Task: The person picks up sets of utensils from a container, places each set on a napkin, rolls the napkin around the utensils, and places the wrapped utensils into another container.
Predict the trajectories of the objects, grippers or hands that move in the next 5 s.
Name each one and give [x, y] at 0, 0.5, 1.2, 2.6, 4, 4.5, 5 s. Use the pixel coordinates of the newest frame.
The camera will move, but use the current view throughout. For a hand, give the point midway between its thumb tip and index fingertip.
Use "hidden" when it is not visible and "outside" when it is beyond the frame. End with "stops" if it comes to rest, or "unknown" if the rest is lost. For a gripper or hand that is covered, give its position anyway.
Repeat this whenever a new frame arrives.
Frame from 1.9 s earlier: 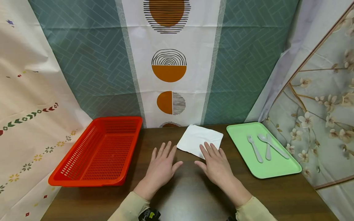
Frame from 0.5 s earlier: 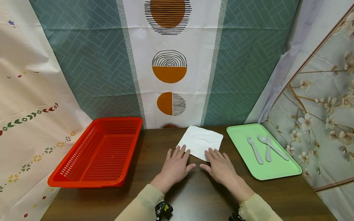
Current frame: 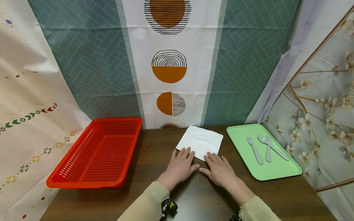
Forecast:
white paper napkin: [200, 142] [199, 144] [197, 148] [195, 153] [187, 162] stops
left hand: [195, 159] [193, 162] [188, 167] [188, 162] [179, 173] [177, 175] [176, 176]
right hand: [201, 163] [200, 167] [196, 174] [200, 158] [192, 171] [191, 173] [191, 174]

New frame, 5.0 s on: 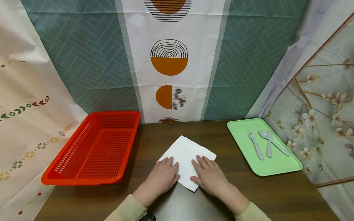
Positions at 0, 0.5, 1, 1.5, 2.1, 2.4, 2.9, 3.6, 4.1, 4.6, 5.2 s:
right hand: [191, 170] [191, 171] [190, 170] [196, 163] [214, 154] [223, 150] [231, 148] [240, 145] [244, 146] [247, 145] [250, 145]

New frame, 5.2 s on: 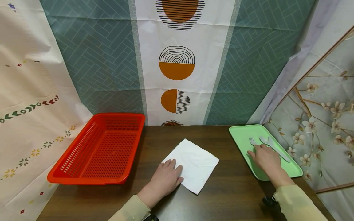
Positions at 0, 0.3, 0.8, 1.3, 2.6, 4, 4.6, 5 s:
gray plastic fork: [255, 145] [255, 145] [255, 145] [255, 148] [252, 148] [228, 145] [216, 147] [208, 148]
right hand: [252, 150] [252, 151] [257, 153] [258, 153] [253, 150] [228, 149] [216, 150] [208, 152]

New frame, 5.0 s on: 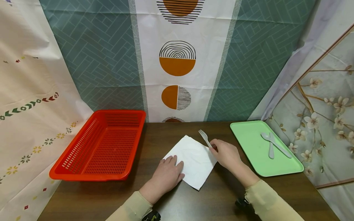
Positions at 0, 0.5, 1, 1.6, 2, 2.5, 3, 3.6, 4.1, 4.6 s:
gray plastic fork: [209, 144] [200, 147] [191, 146] [189, 148] [189, 150] stops
right hand: [209, 148] [200, 151] [191, 149] [187, 152] [185, 152] [184, 151] [186, 155] [186, 160] stops

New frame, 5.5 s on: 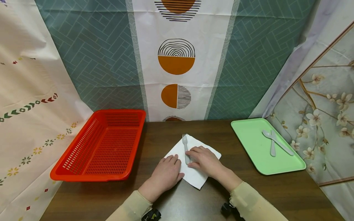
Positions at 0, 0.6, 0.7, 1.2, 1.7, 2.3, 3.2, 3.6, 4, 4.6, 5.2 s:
right hand: [185, 160] [189, 157] [191, 156] [199, 151] [210, 147] [226, 144] [243, 143] [250, 143] [254, 144] [258, 145] [265, 145]

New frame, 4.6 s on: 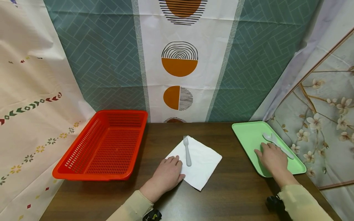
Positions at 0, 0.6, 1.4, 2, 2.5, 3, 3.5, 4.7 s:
gray plastic spoon: [278, 145] [278, 145] [277, 144] [274, 145] [270, 146] [267, 147] [264, 147] [264, 149]
gray plastic knife: [274, 139] [274, 139] [274, 139] [270, 139] [269, 140] [264, 142] [261, 147] [262, 148]
right hand: [258, 148] [265, 148] [272, 151] [272, 150] [270, 150] [266, 151] stops

